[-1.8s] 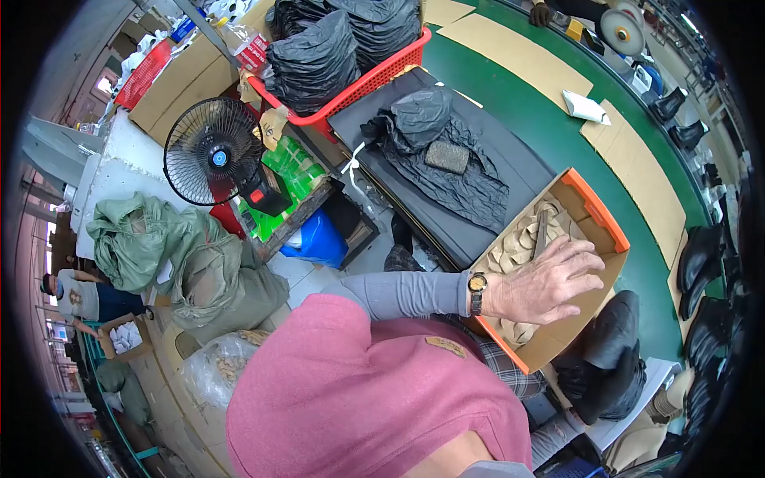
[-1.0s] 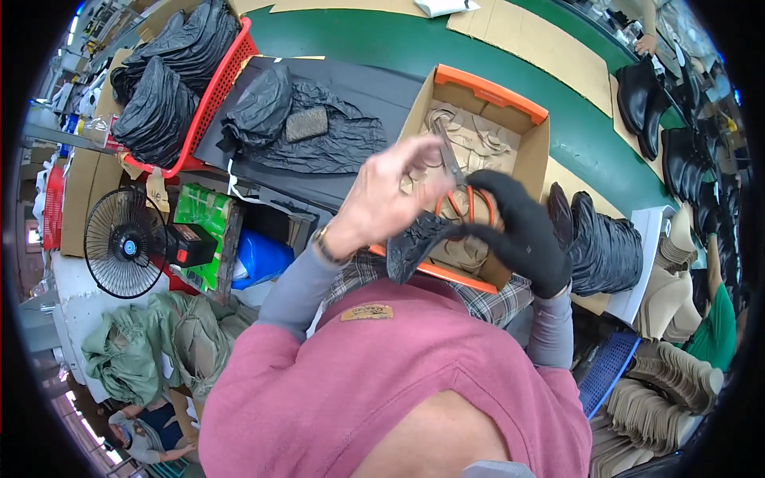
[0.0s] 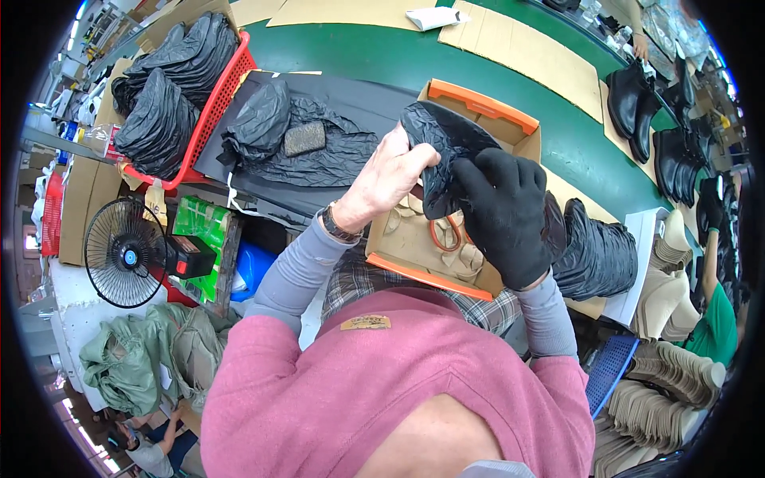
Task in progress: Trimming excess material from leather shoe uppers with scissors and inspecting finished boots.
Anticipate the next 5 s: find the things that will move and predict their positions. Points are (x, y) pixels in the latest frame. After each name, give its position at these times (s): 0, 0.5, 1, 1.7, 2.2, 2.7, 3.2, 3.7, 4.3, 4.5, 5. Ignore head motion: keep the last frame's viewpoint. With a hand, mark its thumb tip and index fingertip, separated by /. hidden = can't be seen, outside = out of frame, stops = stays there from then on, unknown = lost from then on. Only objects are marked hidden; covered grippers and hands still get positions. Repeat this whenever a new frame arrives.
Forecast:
black shoe upper with beige lining: (442, 149) (454, 160) (452, 160) (485, 201) (470, 201) (495, 216) (484, 224) (487, 243) (491, 228) (483, 235) (458, 223)
left hand: (431, 154)/(435, 140) (467, 204)/(470, 123) (458, 210)/(448, 107) (446, 241)/(476, 157) (451, 234)/(472, 173) (436, 228)/(468, 194) (455, 211)/(455, 202) (442, 253)/(447, 251) (462, 225)/(464, 229) (459, 212)/(473, 199) (436, 184)/(462, 181)
right hand: (468, 192)/(461, 164) (457, 174)/(459, 159) (487, 173)/(485, 172) (514, 170)/(509, 148) (496, 198)/(503, 165) (550, 177)/(569, 155) (501, 227)/(503, 201) (495, 225)/(504, 203) (517, 208)/(538, 172) (510, 206)/(528, 176) (461, 246)/(472, 209)

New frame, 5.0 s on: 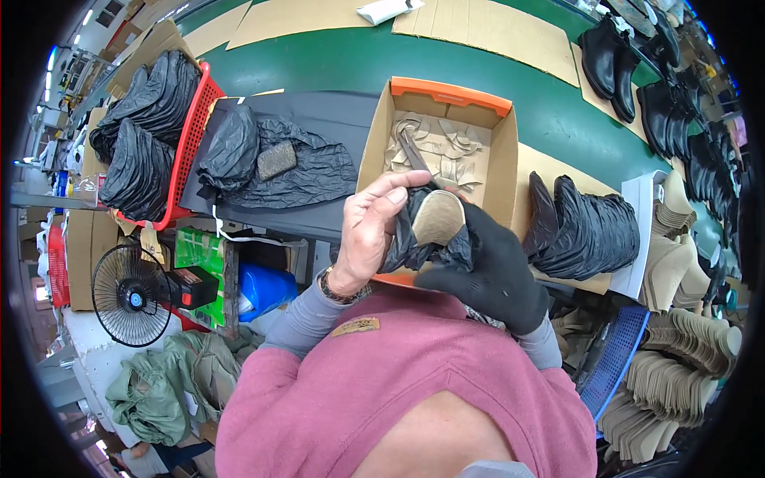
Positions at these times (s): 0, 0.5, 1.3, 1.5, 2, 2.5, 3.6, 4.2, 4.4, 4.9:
orange-handled scissors: (417, 160) (417, 160) (434, 191) (482, 218) (536, 193) (513, 201) (495, 249) (492, 261) (492, 263) (485, 264)
black shoe upper with beige lining: (430, 229) (424, 218) (337, 193) (356, 211) (424, 231) (407, 214) (409, 237) (413, 249) stops
left hand: (402, 192)/(430, 184) (381, 246)/(408, 193) (315, 224)/(312, 173) (321, 238)/(333, 184) (376, 245)/(408, 197) (360, 236)/(381, 185) (357, 250)/(392, 201) (359, 259)/(400, 215) (360, 258)/(397, 217) (364, 262)/(396, 223)
right hand: (436, 254)/(444, 213) (441, 225)/(453, 207) (461, 238)/(462, 230) (479, 280)/(478, 264) (467, 269)/(486, 228) (487, 272)/(489, 240) (513, 288)/(511, 259) (489, 321)/(512, 270) (489, 324)/(513, 280) (488, 322)/(502, 291)

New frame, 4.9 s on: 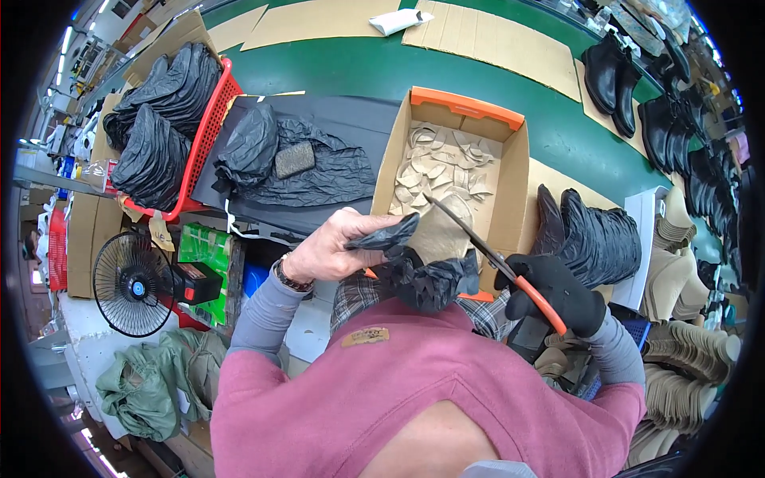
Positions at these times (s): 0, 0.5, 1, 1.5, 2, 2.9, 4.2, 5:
orange-handled scissors: (500, 263) (494, 262) (492, 248) (493, 237) (478, 222) hidden (446, 230) (446, 230)
black shoe upper with beige lining: (428, 253) (428, 257) (435, 261) (432, 250) (430, 253) (449, 226) (452, 197) (338, 149)
left hand: (380, 261)/(414, 222) (389, 266)/(419, 226) (399, 272)/(420, 245) (414, 259)/(418, 248) (405, 261)/(425, 222) (381, 233)/(426, 162) (443, 192)/(427, 126) (389, 194)/(329, 138)
right hand: (500, 321)/(512, 294) (495, 325)/(508, 300) (502, 319)/(499, 280) (495, 302)/(498, 280) (488, 274)/(482, 260) (506, 232)/(497, 210) (464, 209)/(467, 141) (397, 143)/(385, 101)

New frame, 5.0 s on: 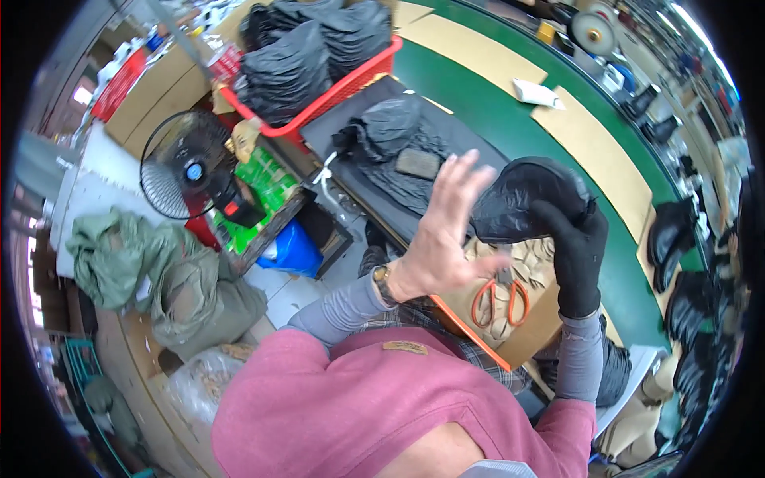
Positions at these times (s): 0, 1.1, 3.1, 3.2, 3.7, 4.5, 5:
black shoe upper with beige lining: (526, 198) (399, 122) (403, 127) stops
black shoe upper with beige lining: hidden hidden (573, 276) (565, 272) (541, 278) (529, 289) (517, 292)
left hand: (503, 244)/(489, 175) (378, 143)/(367, 111) (525, 258)/(554, 249) (521, 264)/(558, 258) (527, 271)/(551, 236) (530, 273)/(517, 258) (522, 279)/(522, 250)
right hand: (534, 211)/(539, 174) (562, 266)/(582, 238) (602, 299)/(635, 283) (569, 290)/(605, 264) (562, 281)/(574, 261) (546, 288)/(542, 278) (516, 292)/(525, 269)

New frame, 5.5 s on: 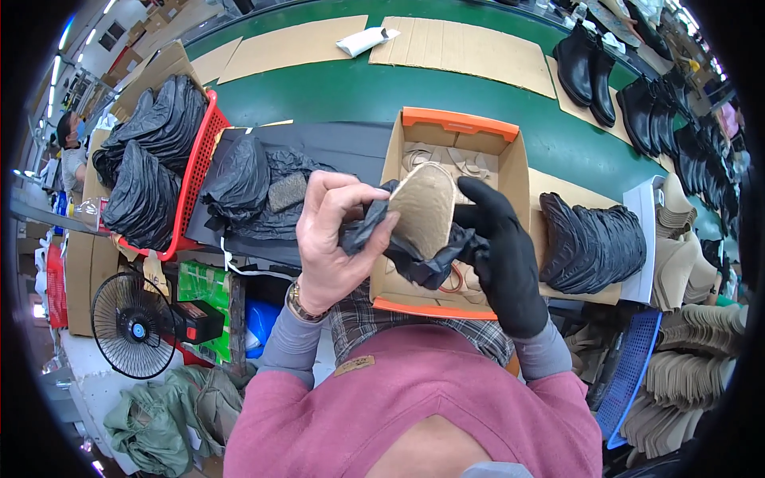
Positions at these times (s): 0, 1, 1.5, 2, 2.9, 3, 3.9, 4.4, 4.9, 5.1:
orange-handled scissors: (452, 277) (456, 214) (506, 264) (495, 270) (490, 278) (488, 278) (486, 276) (489, 275) (485, 267) (483, 262)
black shoe upper with beige lining: (418, 225) (348, 234) (398, 239) (422, 251) (415, 265) (415, 265) (426, 274) (428, 275) (423, 271) (425, 265)
left hand: (398, 217)/(386, 193) (316, 228)/(310, 192) (371, 227)/(370, 206) (400, 239)/(406, 217) (394, 246)/(402, 226) (393, 250)/(401, 232) (405, 259)/(407, 239) (410, 262)/(409, 239) (417, 257)/(415, 233) (420, 254)/(421, 233)
right hand: (457, 250)/(460, 185) (468, 248)/(466, 229) (517, 305)/(505, 287) (491, 336)/(503, 282) (497, 329)/(499, 288) (487, 336)/(499, 290) (492, 340)/(487, 290) (469, 329)/(494, 294) (469, 320)/(493, 296) (470, 310)/(491, 289)

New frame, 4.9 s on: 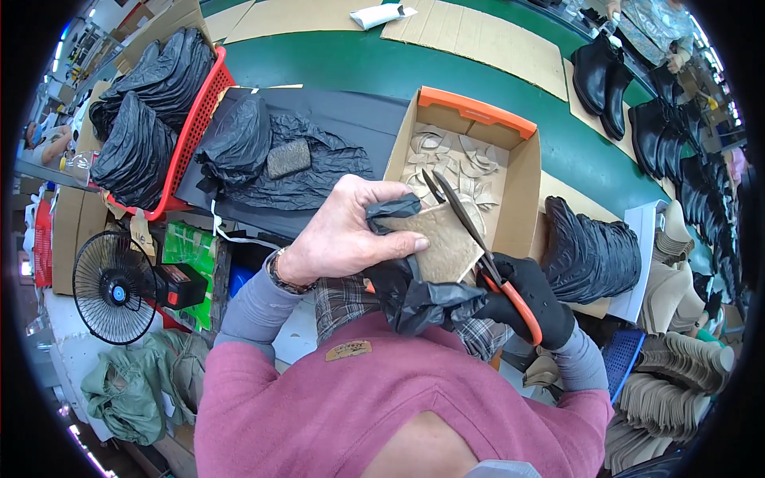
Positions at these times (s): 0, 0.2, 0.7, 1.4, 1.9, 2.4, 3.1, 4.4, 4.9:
orange-handled scissors: (488, 263) (486, 258) (484, 252) hidden hidden hidden (445, 212) stops
black shoe upper with beige lining: (428, 261) (429, 253) (429, 257) (443, 231) (449, 270) (452, 209) (453, 180) (448, 117) (291, 122)
left hand: (423, 245)/(424, 219) (426, 241)/(429, 219) (429, 247)/(432, 228) (427, 228)/(451, 203) (428, 249)/(474, 264) (414, 208)/(415, 125) (341, 137)/(379, 96) (368, 173)/(354, 129) (237, 147)/(237, 111)
right hand: (465, 316)/(491, 294) (467, 305)/(489, 286) (484, 308)/(484, 286) (474, 193)/(469, 184) (452, 223)/(435, 208) (529, 215)/(527, 180) (459, 202)/(456, 160) (464, 180)/(468, 148) (306, 100)/(314, 45)

